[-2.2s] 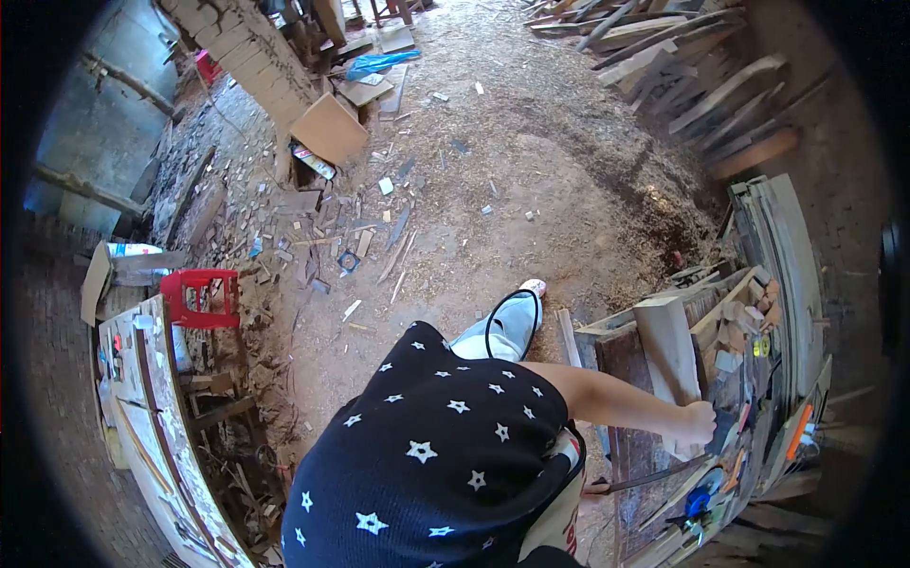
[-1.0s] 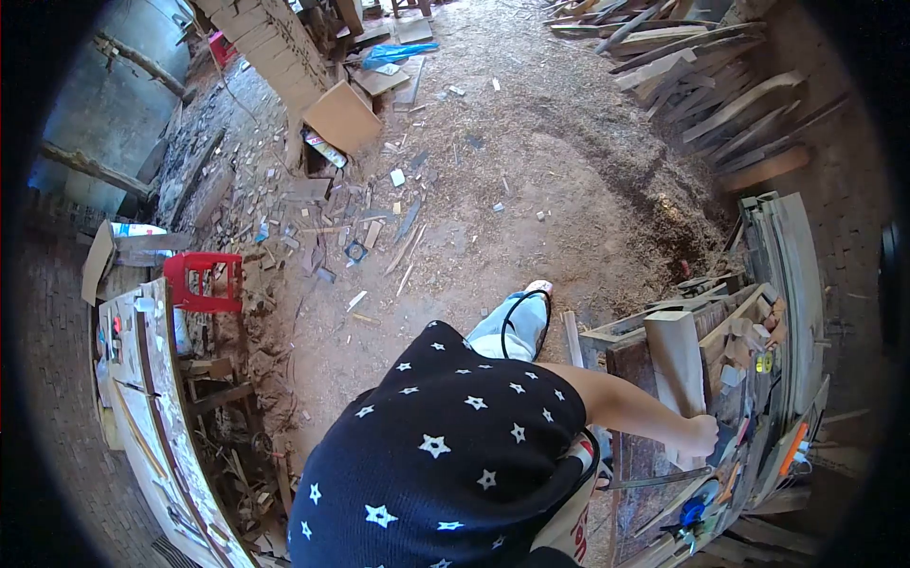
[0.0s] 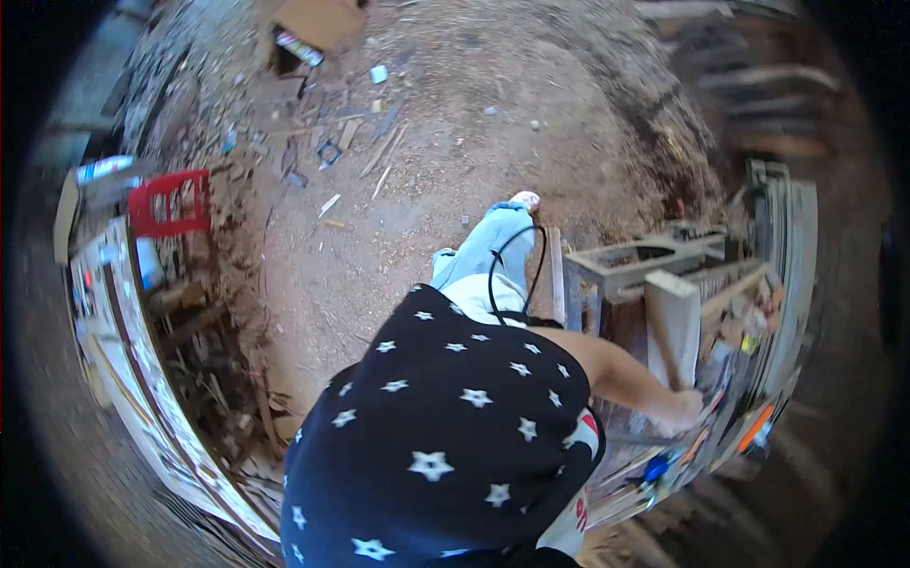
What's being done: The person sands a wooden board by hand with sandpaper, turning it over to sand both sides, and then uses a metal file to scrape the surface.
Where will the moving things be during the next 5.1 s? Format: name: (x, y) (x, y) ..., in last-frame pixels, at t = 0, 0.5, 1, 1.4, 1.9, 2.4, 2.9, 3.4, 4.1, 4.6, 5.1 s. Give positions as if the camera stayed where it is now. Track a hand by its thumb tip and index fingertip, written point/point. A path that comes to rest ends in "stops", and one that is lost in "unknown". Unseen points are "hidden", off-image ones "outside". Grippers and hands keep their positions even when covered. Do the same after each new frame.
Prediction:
pale wooden board: (673, 341) (669, 350) (670, 378) (668, 381) (667, 382) (668, 378) (668, 378) (666, 383) (663, 396) (663, 398) (661, 405)
long metal file: (647, 440) (618, 437) (640, 445) (627, 439) (635, 441) (649, 446) (648, 444) (639, 442) (632, 447) (635, 453) (631, 447)
left hand: (669, 429)/(674, 422) (660, 430)/(666, 418) (629, 443)/(655, 428) (634, 442)/(657, 425) (632, 444)/(653, 427) (632, 443)/(654, 427) (634, 444)/(655, 428) (635, 443)/(656, 429) (624, 448)/(648, 433) stops
right hand: (634, 381)/(618, 375) (579, 431)/(573, 423) (596, 444)/(592, 442) (583, 435)/(581, 437) (591, 433)/(592, 435) (604, 439)/(604, 440) (606, 437)/(604, 436) (593, 435)/(593, 436) (597, 438)/(597, 440) (605, 444)/(606, 447) (587, 436)/(588, 438)

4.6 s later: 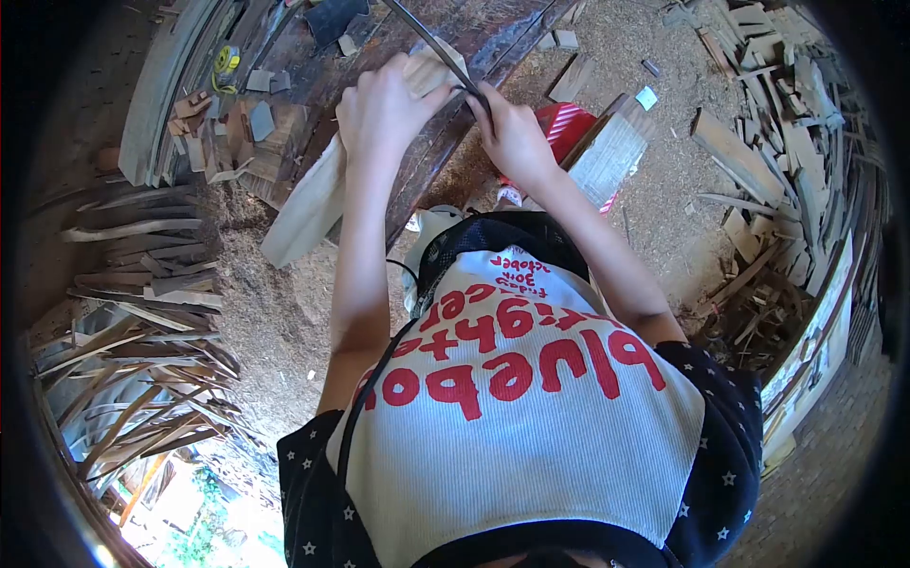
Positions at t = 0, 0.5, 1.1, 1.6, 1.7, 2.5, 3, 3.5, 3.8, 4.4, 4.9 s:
pale wooden board: (350, 151) (357, 140) (357, 136) (366, 135) (362, 138) (368, 132) (379, 134) (387, 133) (387, 143) stops
long metal file: (439, 51) (444, 53) (472, 80) (456, 37) (449, 31) (447, 23) (452, 18) (460, 54) (454, 52) (463, 63) (482, 84)
left hand: (450, 88)/(403, 72) (451, 85)/(407, 67) (448, 80)/(402, 65) (460, 78)/(412, 62) (464, 81)/(417, 64) (469, 81)/(423, 57) (481, 85)/(430, 61) (474, 91)/(424, 63) (471, 88)/(419, 62) stops
right hand: (474, 113)/(478, 96) (492, 134)/(495, 120) (513, 146)/(517, 137) (495, 123)/(497, 111) (487, 112)/(489, 100) (497, 107)/(500, 93) (488, 91)/(491, 78) (508, 132)/(512, 120) (498, 120)/(502, 108) (514, 145)/(517, 134) (526, 154)/(525, 140)

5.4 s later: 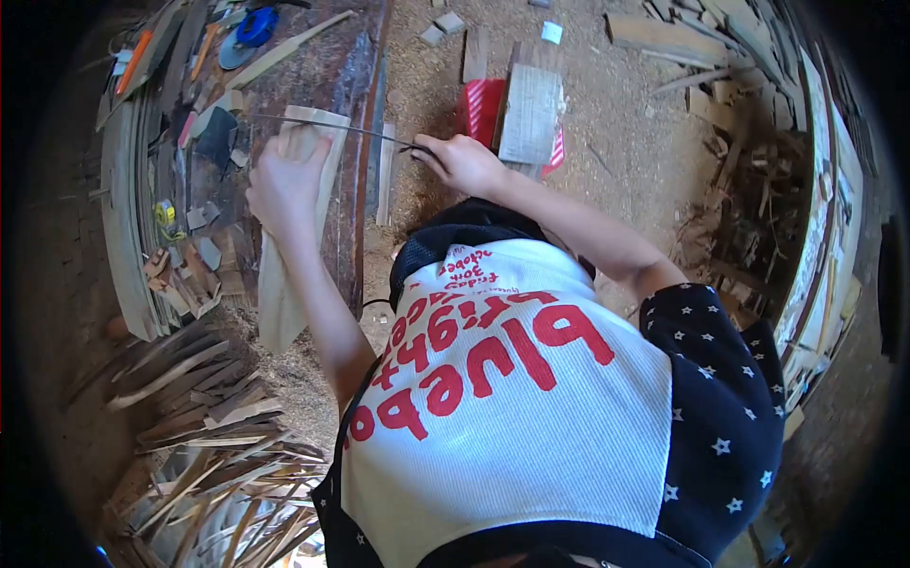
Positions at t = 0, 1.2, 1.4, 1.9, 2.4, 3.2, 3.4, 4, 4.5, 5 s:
pale wooden board: (291, 224) (280, 227) (278, 230) (280, 229) (273, 227) (285, 215) (279, 216) stops
long metal file: (344, 128) (296, 112) (336, 116) (329, 113) (336, 118) (302, 96) (316, 102) (334, 102) (363, 114) (289, 97)
left hand: (330, 141)/(281, 148) (334, 143)/(292, 143) (326, 141)/(286, 146) (333, 142)/(293, 144) (320, 138)/(284, 142) (337, 134)/(296, 135) (332, 132)/(292, 133) (333, 134)/(291, 131) (318, 132)/(280, 134) (324, 136)/(283, 143)
right hand: (414, 159)/(413, 146) (377, 149)/(380, 137) (408, 159)/(411, 148) (394, 151)/(396, 139) (400, 155)/(400, 142) (368, 141)/(368, 126) (383, 142)/(386, 130) (404, 145)/(408, 131) (425, 157)/(428, 145) (366, 137)/(367, 124)

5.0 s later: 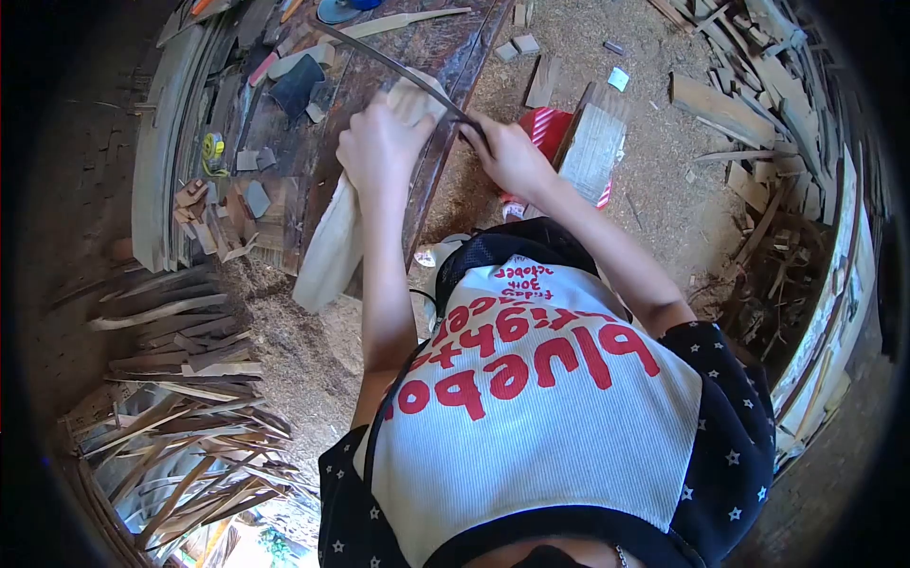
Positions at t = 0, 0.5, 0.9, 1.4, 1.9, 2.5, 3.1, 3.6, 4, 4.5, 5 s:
pale wooden board: (357, 189) (356, 186) (356, 180) (352, 185) (350, 183) (352, 185) (360, 179) (368, 172) (378, 170) (381, 170) (358, 165)
long metal file: (401, 70) (405, 64) (402, 72) (401, 82) (427, 94) (441, 102) (390, 64) (418, 90) (423, 76) (436, 85) (448, 94)
left hand: (426, 119)/(381, 112) (436, 123)/(395, 106) (437, 125)/(392, 101) (419, 123)/(378, 105) (430, 124)/(384, 105) (423, 119)/(377, 107) (431, 120)/(381, 99) (423, 111)/(373, 96) (441, 104)/(385, 91) (438, 103)/(384, 94) (423, 98)/(373, 85)
right hand: (466, 134)/(467, 122) (465, 140)/(465, 126) (473, 143)/(475, 132) (465, 152)/(466, 139) (481, 157)/(481, 143) (493, 156)/(496, 144) (459, 133)/(463, 123) (479, 147)/(479, 135) (486, 137)/(484, 126) (496, 142)/(494, 131) (503, 152)/(504, 143)

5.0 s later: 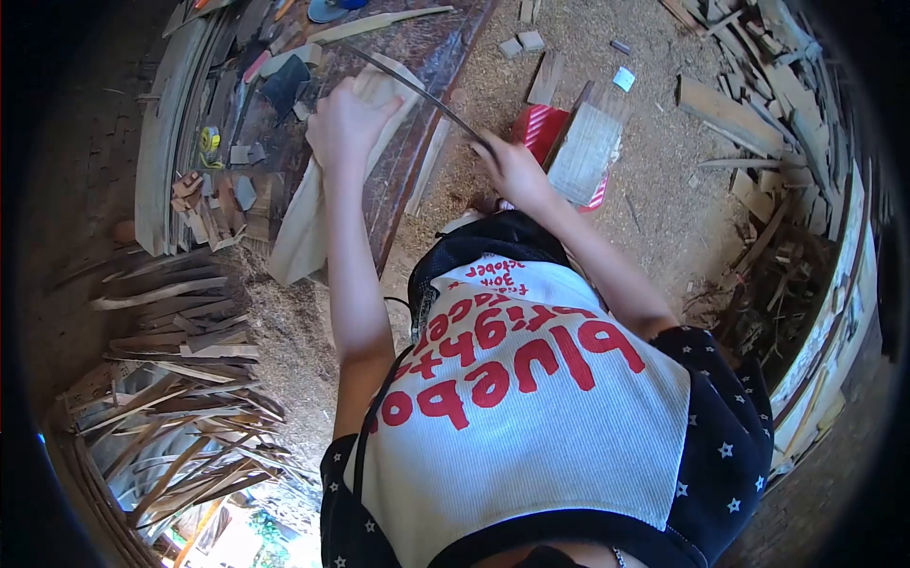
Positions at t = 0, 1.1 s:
long metal file: (422, 94) (406, 73)
left hand: (395, 100)/(349, 87) (405, 106)/(367, 91)
right hand: (476, 152)/(478, 143) (460, 141)/(464, 129)

